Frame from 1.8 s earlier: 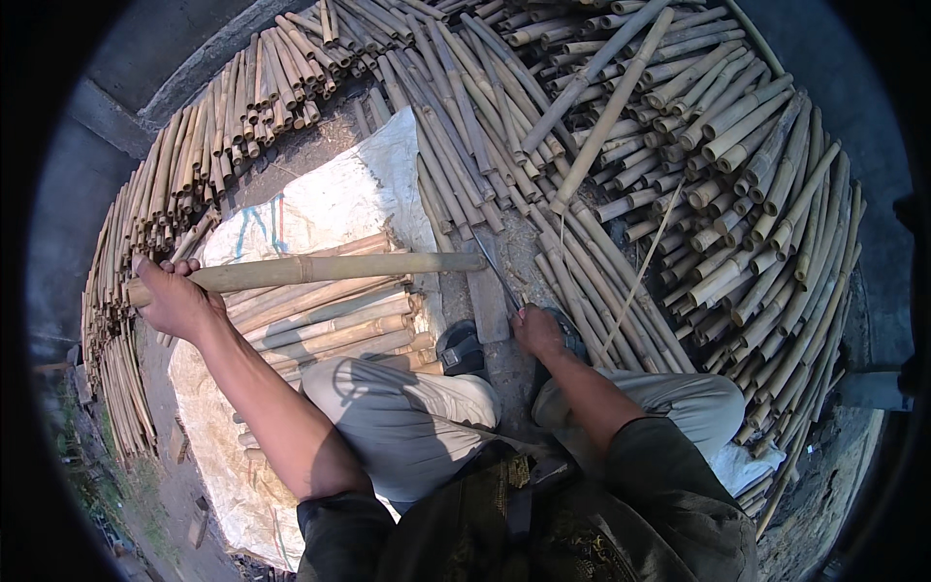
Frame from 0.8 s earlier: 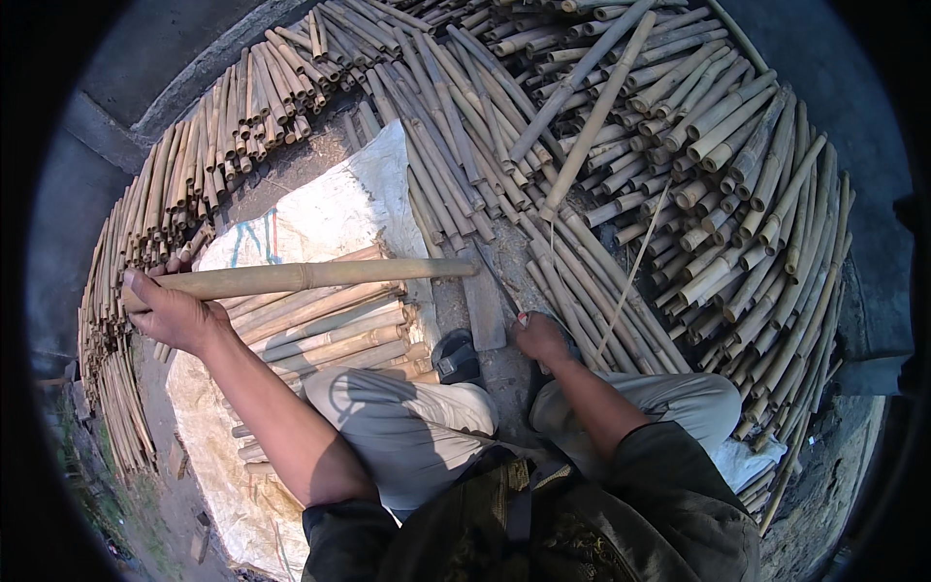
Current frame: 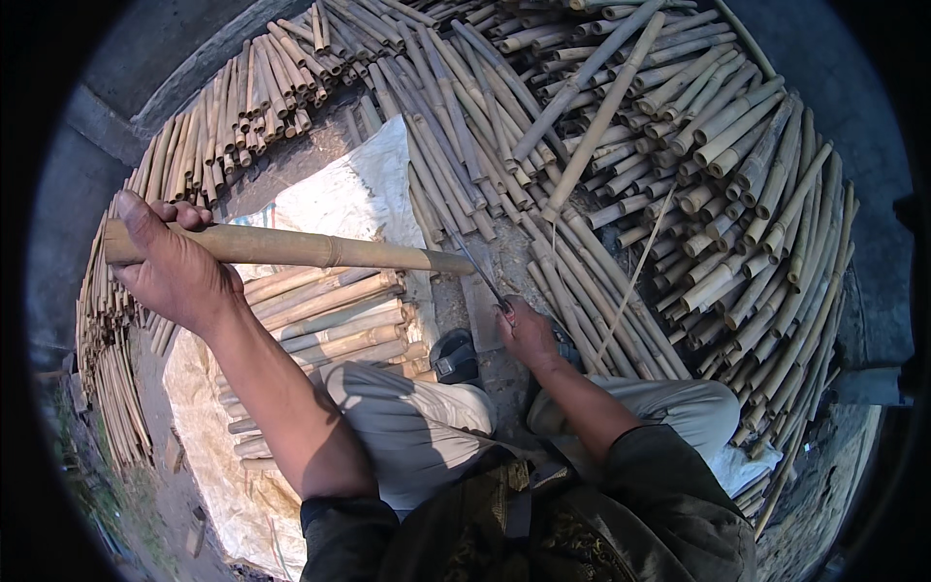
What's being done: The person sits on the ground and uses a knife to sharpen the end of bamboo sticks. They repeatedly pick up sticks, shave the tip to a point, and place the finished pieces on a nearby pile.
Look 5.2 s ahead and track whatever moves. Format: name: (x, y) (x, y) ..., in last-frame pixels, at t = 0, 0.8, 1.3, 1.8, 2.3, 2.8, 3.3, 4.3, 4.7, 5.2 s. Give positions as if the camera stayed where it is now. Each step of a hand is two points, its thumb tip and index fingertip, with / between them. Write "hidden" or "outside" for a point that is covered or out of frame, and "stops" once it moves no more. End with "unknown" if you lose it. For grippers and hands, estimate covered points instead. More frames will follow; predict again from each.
greenish-tan bamboo stick: (313, 249) (312, 239) (317, 196) (309, 192) (302, 212) (306, 221) (309, 226) (308, 231) (307, 230) (306, 241)
left hand: (132, 191)/(143, 209) (149, 156)/(162, 181) (208, 73)/(195, 96) (197, 89)/(185, 109) (172, 125)/(168, 141) (161, 140)/(156, 165) (155, 154)/(152, 175) (141, 165)/(149, 176) (135, 175)/(143, 184) (135, 187)/(147, 193)
right hand: (499, 314)/(508, 307) (510, 318)/(521, 321) (511, 311)/(521, 308) (508, 312)/(520, 312) (512, 314)/(522, 317) (506, 317)/(516, 319) (504, 319)/(512, 321) (505, 323)/(515, 327) (500, 324)/(508, 326) (499, 326)/(507, 330)

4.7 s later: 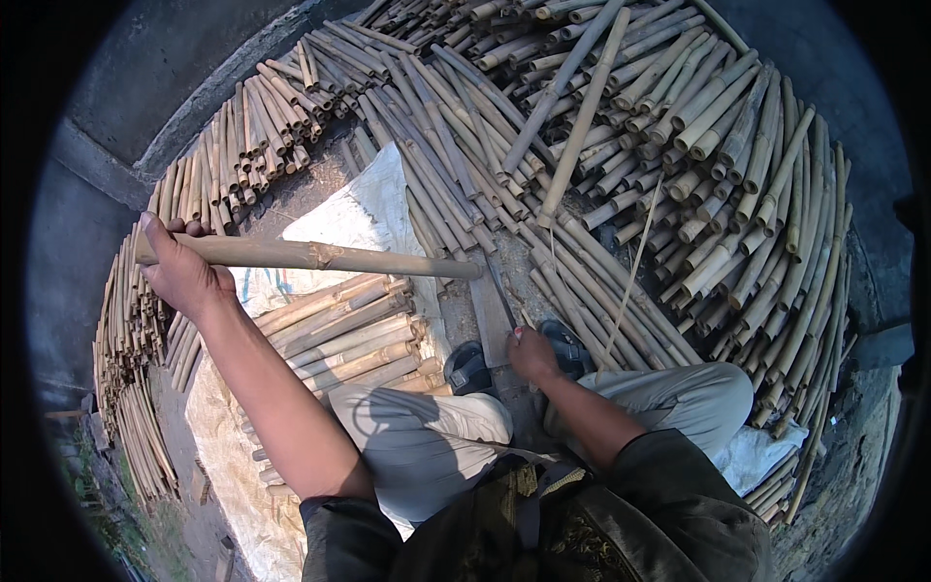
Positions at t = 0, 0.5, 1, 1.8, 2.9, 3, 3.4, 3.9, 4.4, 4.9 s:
greenish-tan bamboo stick: (313, 256) (312, 266) (314, 267) (316, 262) (323, 239) (341, 222) (422, 225) (428, 235) (433, 234) (437, 224)
long knife with red and white handle: (502, 292) (490, 272) (499, 295) (496, 299) (513, 267) (518, 235) (486, 211) (463, 176) (453, 218) (482, 181)
left hand: (150, 214)/(157, 223) (150, 225)/(161, 231) (151, 222)/(157, 230) (148, 220)/(158, 229) (143, 213)/(164, 207) (155, 213)/(187, 181) (220, 173)/(277, 180) (227, 183)/(289, 211) (236, 178)/(306, 209) (275, 146)/(301, 169)
right hand: (508, 333)/(517, 334) (507, 335)/(516, 338) (510, 334)/(519, 337) (507, 334)/(517, 339) (517, 317)/(525, 314) (524, 304)/(527, 293) (509, 300)/(516, 289) (493, 298)/(500, 292) (492, 299)/(499, 297) (503, 288)/(511, 280)

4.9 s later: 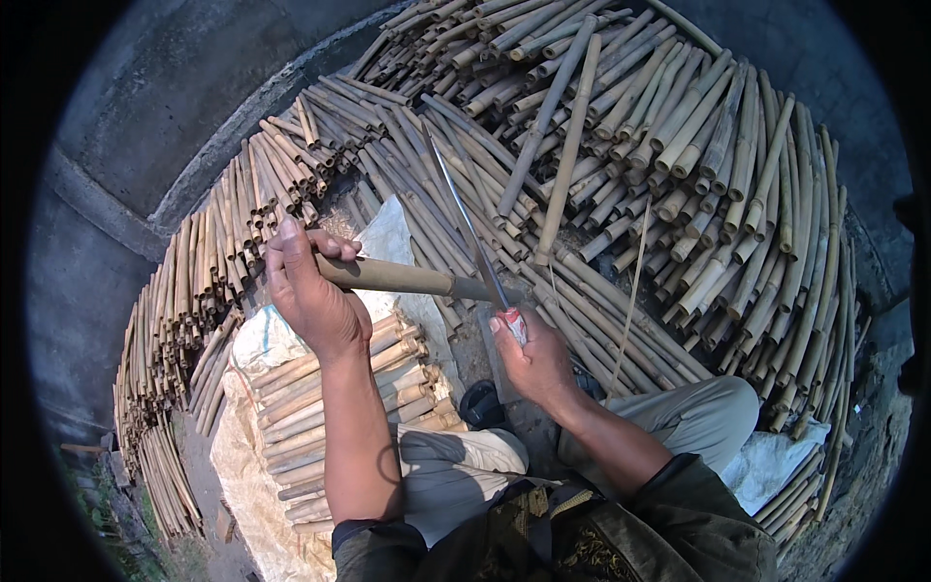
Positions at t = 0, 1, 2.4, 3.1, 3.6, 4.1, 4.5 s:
long knife with red and white handle: (470, 233) (452, 235) (446, 259) (443, 253) (461, 243) (442, 238) (443, 231)
left hand: (281, 224)/(305, 241) (299, 225)/(326, 239) (274, 237)/(306, 257) (269, 238)/(310, 267) (306, 229)/(316, 223) (293, 241)/(317, 245) (303, 223)/(306, 220)
right hand: (498, 329)/(506, 321) (482, 332)/(492, 328) (467, 326)/(479, 330) (468, 320)/(480, 322) (482, 327)/(489, 327) (475, 326)/(484, 326) (470, 327)/(474, 323)

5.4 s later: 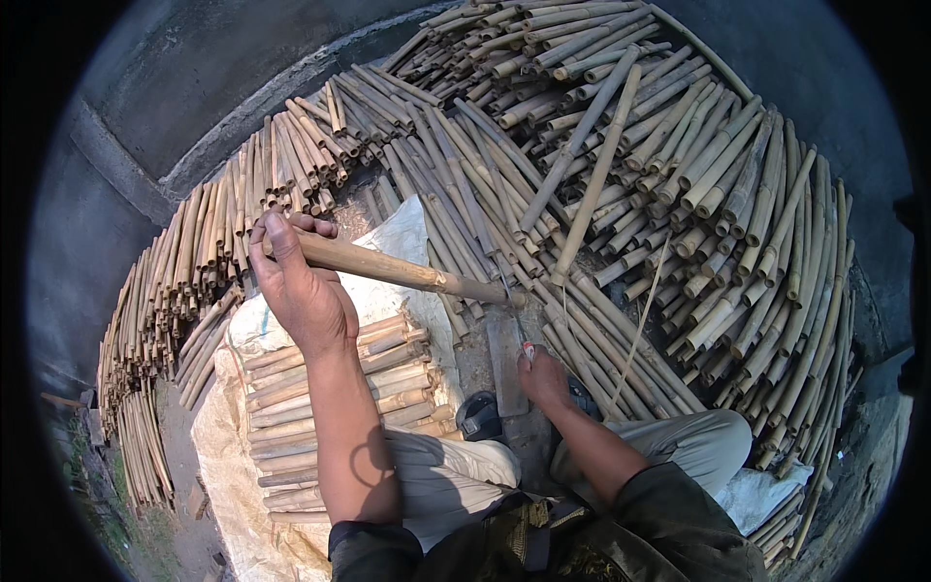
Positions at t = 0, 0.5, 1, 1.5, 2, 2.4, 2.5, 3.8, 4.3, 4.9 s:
greenish-tan bamboo stick: (407, 274) (311, 316) (312, 341) (312, 357) (313, 368) (360, 362) stops
long knife with red and white handle: (514, 308) (525, 351) (525, 351) (525, 351) (525, 351) (525, 351) (525, 351) (525, 351) (522, 336) (527, 342)
yellowish bamboo stick: (602, 172) (602, 172) (602, 172) (602, 172) (602, 172) (602, 172) (602, 172) (341, 316) (328, 300) (329, 309)
left hand: (271, 222)/(281, 210) (164, 298)/(175, 289) (268, 234)/(244, 229) (257, 249)/(253, 247) (252, 261)/(266, 251) (232, 277)/(247, 267) (232, 278)/(247, 269) (237, 248)/(252, 253) (244, 254)/(262, 252) (228, 274)/(255, 265)
right hand: (523, 361)/(535, 356) (510, 332)/(514, 303) (427, 379)/(419, 358) (407, 379)/(400, 359) (427, 364)/(417, 344) (461, 300)/(473, 283) (505, 283)/(526, 269) (542, 381)/(559, 363) (535, 384)/(542, 374) (535, 368)/(541, 378)

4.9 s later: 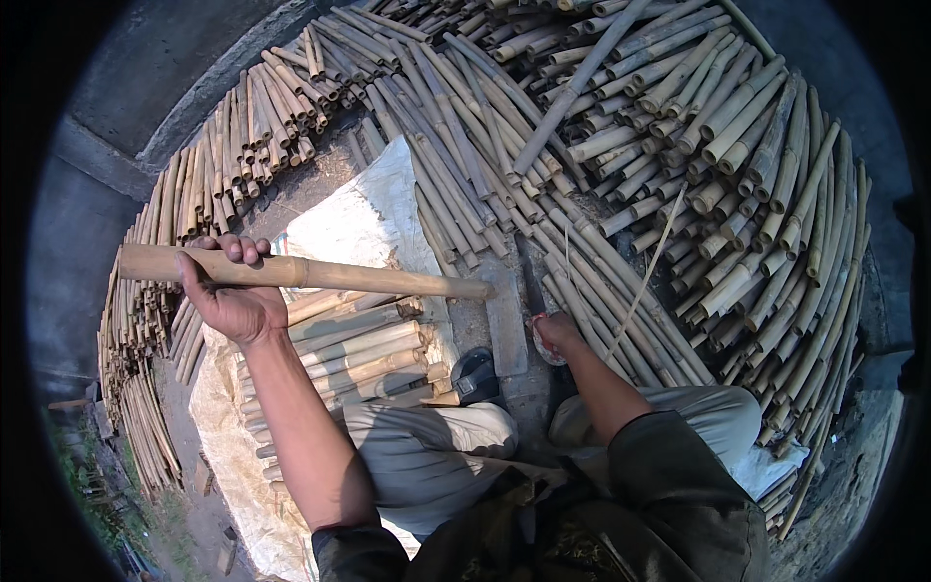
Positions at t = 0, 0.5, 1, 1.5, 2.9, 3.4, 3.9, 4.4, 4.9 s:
long knife with red and white handle: (527, 298) (513, 272) (501, 280) (502, 273) (502, 249) (501, 284) (518, 287) (522, 282) (509, 261)
yellowish bamboo stick: (305, 272) (321, 268) (324, 275) (322, 277) (320, 286) (320, 288) (322, 291) (329, 287) (324, 297)
left hand: (180, 258)/(210, 242) (193, 235)/(229, 246) (214, 228)/(241, 243) (217, 230)/(238, 246) (207, 259)/(228, 271) (189, 271)/(233, 279) (178, 281)/(213, 280) (169, 300)/(220, 278) (160, 330)/(210, 281)
right hand: (535, 321)/(540, 331) (529, 316)/(539, 314) (521, 316)/(531, 318) (522, 310)/(531, 310) (527, 309)/(535, 308) stops

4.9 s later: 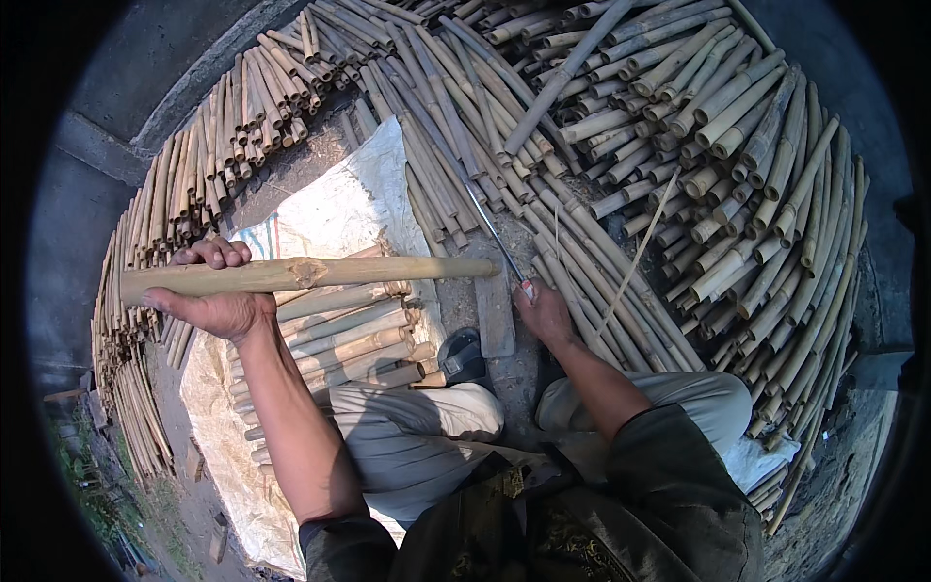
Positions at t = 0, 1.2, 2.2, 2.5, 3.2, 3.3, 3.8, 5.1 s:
long knife with red and white handle: (496, 237) (499, 240) (496, 237) (491, 229) (497, 263) (500, 261) (491, 257) (404, 166)
yellowish bamboo stick: (310, 272) (308, 274) (314, 273) (313, 276) (318, 275) (317, 277) (324, 272) (385, 250)
left hand: (146, 303)/(196, 253) (144, 302)/(198, 246) (137, 313)/(203, 253) (138, 314)/(204, 252) (135, 316)/(209, 253) (134, 321)/(209, 256) (133, 314)/(217, 248) (190, 228)/(259, 227)
right hand: (517, 295)/(526, 296) (523, 291)/(532, 297) (514, 294)/(522, 294) (513, 291)/(520, 289) (519, 305)/(529, 302) (520, 302)/(529, 300) (520, 305)/(530, 301) (464, 310)/(477, 300)

